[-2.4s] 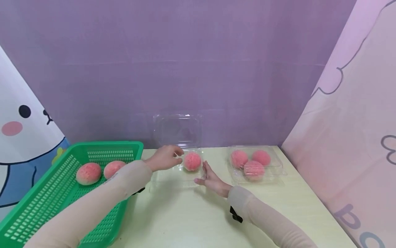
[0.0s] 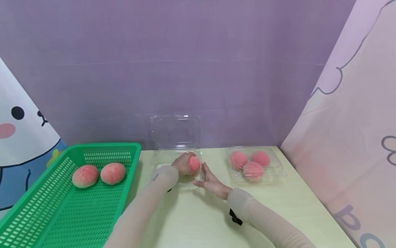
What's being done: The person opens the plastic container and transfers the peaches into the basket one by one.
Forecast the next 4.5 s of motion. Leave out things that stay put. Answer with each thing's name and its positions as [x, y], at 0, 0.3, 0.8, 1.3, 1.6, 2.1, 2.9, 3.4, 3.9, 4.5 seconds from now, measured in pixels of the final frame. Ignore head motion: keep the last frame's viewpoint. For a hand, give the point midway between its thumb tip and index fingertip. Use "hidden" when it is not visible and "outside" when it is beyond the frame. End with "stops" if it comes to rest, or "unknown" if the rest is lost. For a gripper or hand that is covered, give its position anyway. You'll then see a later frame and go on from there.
pink peach: [193, 165] [193, 164] [193, 164] [193, 163] [194, 161] [193, 158] [186, 159] [178, 164] [170, 160] [138, 158]
left hand: [194, 165] [194, 166] [194, 166] [195, 164] [195, 163] [194, 160] [188, 161] [181, 166] [172, 162] [142, 158]

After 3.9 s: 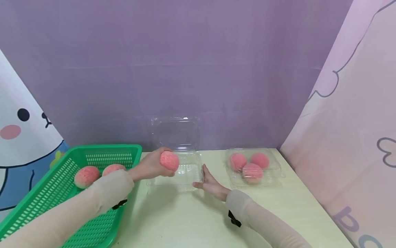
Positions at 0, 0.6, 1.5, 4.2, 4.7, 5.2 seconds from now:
pink peach: [170, 161] [139, 159] [94, 180] [78, 196] [77, 198] [75, 200]
left hand: [172, 163] [142, 159] [98, 180] [77, 196] unknown

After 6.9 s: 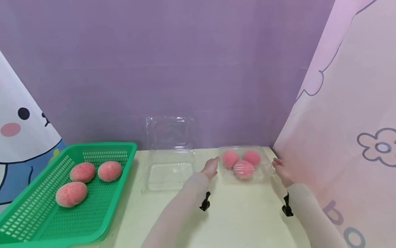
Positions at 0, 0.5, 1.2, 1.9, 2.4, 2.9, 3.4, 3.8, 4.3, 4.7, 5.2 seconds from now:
clear plastic clamshell container: [244, 163] [244, 163] [239, 166] [233, 169] stops
pink peach: [230, 159] [230, 159] [225, 161] [220, 164] stops
left hand: [218, 157] [221, 162] [218, 164] [209, 167] [209, 167] [215, 163] [221, 172] stops
right hand: [273, 160] [268, 162] [264, 164] [259, 167] [259, 167] [260, 169] [255, 173] unknown

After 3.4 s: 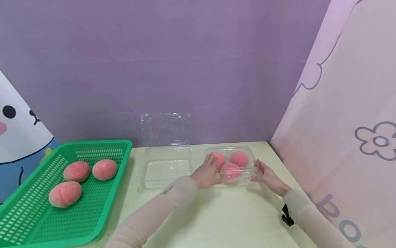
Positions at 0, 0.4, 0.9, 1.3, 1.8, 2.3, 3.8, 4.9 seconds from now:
clear plastic clamshell container: [167, 165] [167, 165] [167, 165] [167, 165] [167, 165] [167, 165] [167, 165] [166, 181]
left hand: [219, 169] [219, 170] [220, 169] [221, 169] [222, 169] [222, 168] [223, 167] [229, 168]

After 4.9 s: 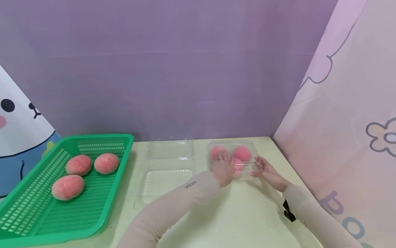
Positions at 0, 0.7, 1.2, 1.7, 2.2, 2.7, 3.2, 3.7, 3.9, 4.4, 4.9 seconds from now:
left hand: [231, 163] [248, 161] [254, 166] [257, 166] [255, 167] [255, 165] [251, 159] [236, 152] [226, 151] [216, 141] [214, 139]

